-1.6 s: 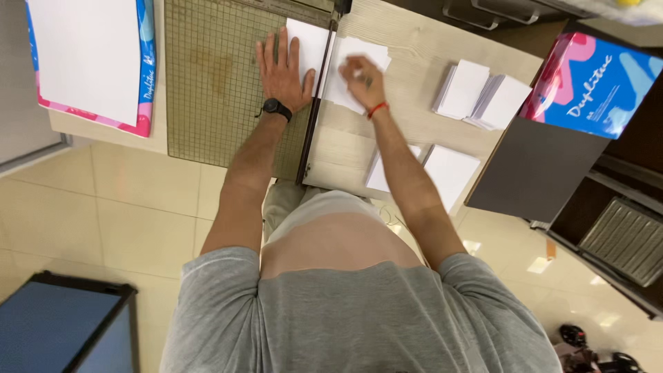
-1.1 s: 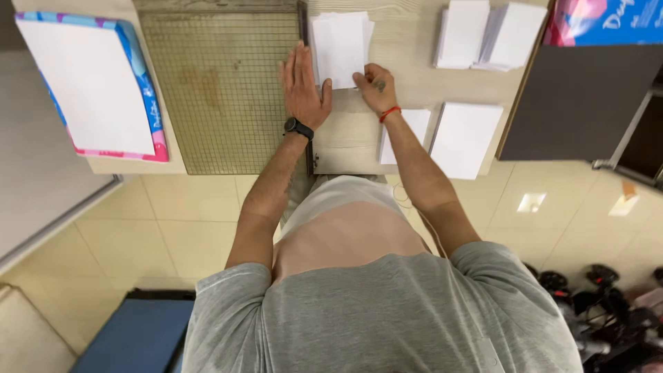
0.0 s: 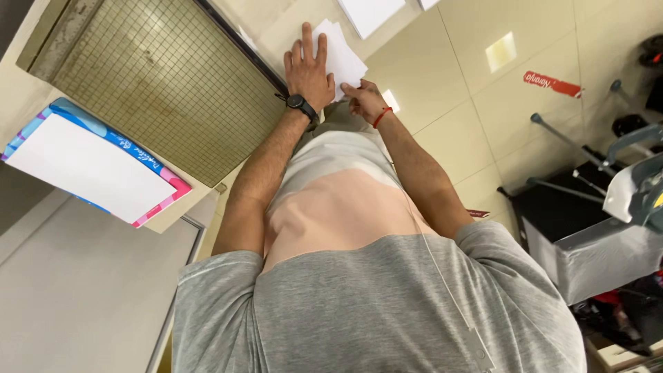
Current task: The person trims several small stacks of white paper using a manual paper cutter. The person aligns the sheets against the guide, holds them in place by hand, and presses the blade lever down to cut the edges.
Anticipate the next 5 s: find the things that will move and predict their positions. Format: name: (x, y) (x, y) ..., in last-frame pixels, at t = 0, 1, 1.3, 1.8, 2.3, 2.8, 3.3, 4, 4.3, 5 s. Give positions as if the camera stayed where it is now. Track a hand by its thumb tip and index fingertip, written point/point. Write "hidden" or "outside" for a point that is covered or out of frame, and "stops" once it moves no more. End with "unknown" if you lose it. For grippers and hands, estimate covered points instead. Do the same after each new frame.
small bundle of cut white paper: (337, 60) (166, 94) (191, 81) (183, 82) (191, 69) (229, 17) outside outside outside (372, 33)
small stack of white paper: (371, 12) (371, 12) (371, 12) (371, 12) (371, 12) (371, 12) (371, 12) (371, 12) (371, 12) (357, 38)
left hand: (331, 75)/(322, 33) (158, 113)/(149, 108) (190, 98)/(178, 92) (185, 96)/(175, 91) (185, 90)/(178, 88) (230, 48)/(240, 58) outside/(305, 16) outside/(348, 18) outside (352, 39)/(350, 18)
right hand: (340, 83)/(358, 79) (176, 74)/(169, 75) (197, 73)/(190, 67) (182, 75)/(178, 68) (204, 60)/(199, 55) (256, 35)/(257, 33) (360, 44)/(359, 45) (379, 54)/(377, 63) (388, 37)/(388, 50) (382, 47)/(388, 35)

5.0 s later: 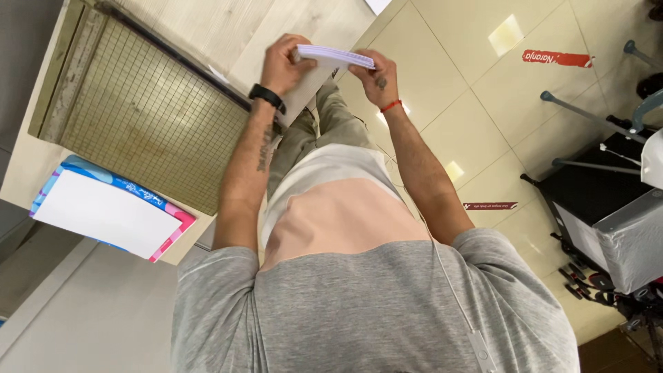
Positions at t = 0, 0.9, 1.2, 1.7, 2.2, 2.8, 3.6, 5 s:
small bundle of cut white paper: (335, 55) (315, 28) (324, 24) (328, 10) hidden hidden hidden hidden
small stack of white paper: (335, 58) (311, 35) (320, 27) (325, 10) outside outside stops
left hand: (318, 63)/(313, 46) (295, 38)/(290, 24) (303, 23)/(294, 5) (308, 3)/outside outside (376, 8)/outside outside outside
right hand: (346, 65)/(349, 54) (325, 36)/(330, 26) (338, 33)/(346, 36) (342, 28)/(361, 47) outside outside outside outside

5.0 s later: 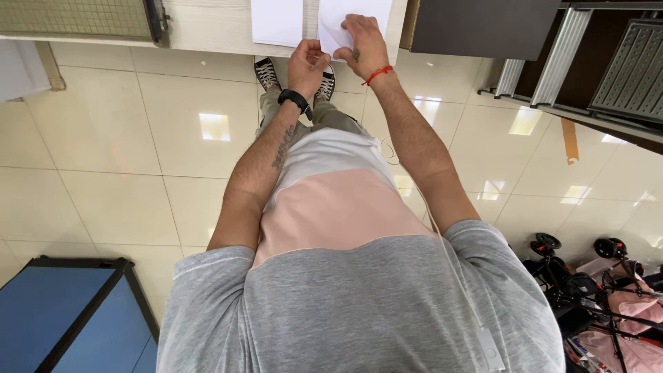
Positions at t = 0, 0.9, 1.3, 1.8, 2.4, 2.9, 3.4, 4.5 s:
thin bunch of white paper sheets: (352, 23) (352, 18) (352, 18) (355, 16) (355, 18) (360, 8) (364, 16) (358, 20)
left hand: (329, 54)/(324, 46) (324, 51)/(323, 46) (326, 47)/(321, 49) (324, 45)/(318, 49) (329, 47)/(327, 42) (335, 36)/(342, 27) (321, 29)/outside (314, 21)/(318, 11)
right hand: (331, 52)/(343, 25) (341, 49)/(339, 29) (331, 45)/(340, 32) (327, 62)/(339, 33) (333, 49)/(337, 35) (350, 41)/(348, 40) (391, 24)/(381, 23) (390, 11)/outside

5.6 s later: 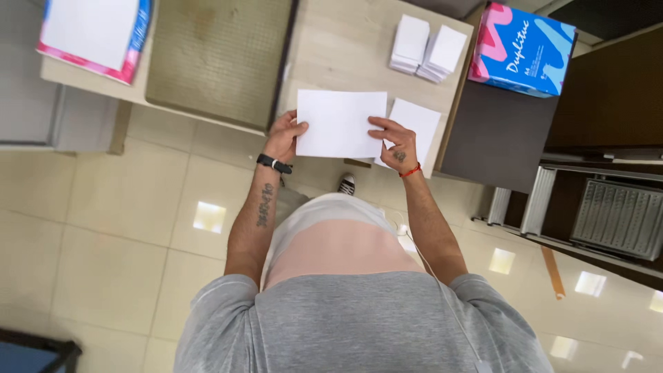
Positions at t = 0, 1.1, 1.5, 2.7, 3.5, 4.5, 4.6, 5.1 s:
thin bunch of white paper sheets: (341, 123) (259, 99) (302, 76) (314, 61) (318, 60) (321, 51) stops
left hand: (310, 121)/(307, 109) (239, 96)/(231, 86) (277, 74)/(256, 45) (290, 61)/(281, 36) (291, 57)/(282, 34) (303, 49)/(304, 34) stops
right hand: (373, 134)/(366, 134) (301, 103)/(305, 103) (324, 80)/(328, 82) (333, 51)/(335, 52) (335, 52)/(338, 51) (339, 50)/(341, 49) (339, 49)/(341, 51) (336, 45)/(338, 45)

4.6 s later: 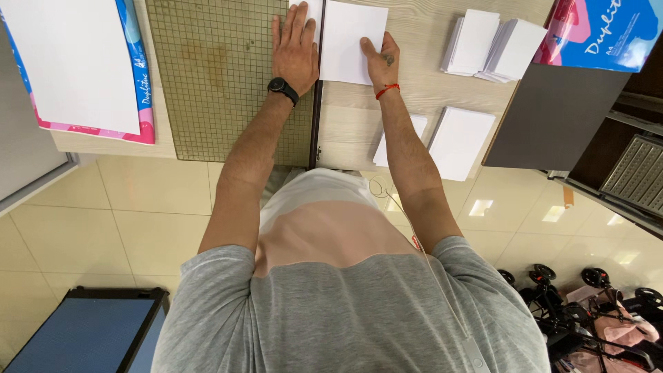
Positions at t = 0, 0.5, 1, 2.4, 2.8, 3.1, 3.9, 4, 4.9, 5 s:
thin bunch of white paper sheets: (339, 40) (334, 42) (334, 41) (334, 42) (330, 38) (330, 33) (303, 7) (302, 9) (294, 7) outside
left hand: (315, 42)/(314, 18) (311, 43)/(311, 19) (316, 42)/(313, 18) (308, 43)/(306, 16) (310, 41)/(306, 12) (318, 37)/(307, 0) (304, 11)/outside (303, 9)/outside (292, 9)/outside (292, 16)/outside
right hand: (362, 35)/(365, 35) (359, 35)/(361, 29) (365, 41)/(367, 43) (360, 42)/(362, 48) (361, 40)/(361, 41) (362, 37)/(362, 38) outside outside unknown

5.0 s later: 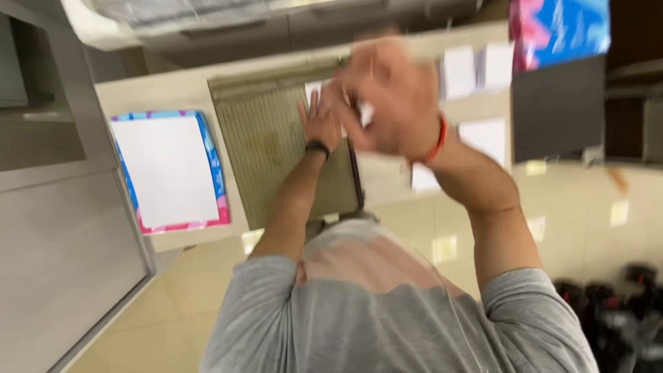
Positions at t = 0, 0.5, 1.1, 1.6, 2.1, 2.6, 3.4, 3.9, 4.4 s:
thin bunch of white paper sheets: (319, 102) (346, 103) (336, 110) (333, 113) (327, 113) (338, 105) (348, 98) (355, 89) (349, 96)
black paper cutter blade lever: (350, 91) (368, 165) (370, 171) (362, 171) (357, 174) (384, 167) outside outside (358, 50)
left hand: (340, 112)/(336, 90) (343, 118)/(338, 93) (345, 116)/(338, 94) (342, 121)/(337, 99) (341, 121)/(335, 98) (352, 115)/(348, 90) (366, 105)/(358, 77) (368, 96)/(355, 71) (359, 103)/(347, 79)
right hand: (337, 84)/(333, 79) (373, 245)/(384, 226) (371, 241)/(378, 214) (368, 237)/(374, 220) (365, 231)/(372, 215) (386, 234)/(400, 230) outside outside (379, 55)/(376, 53)

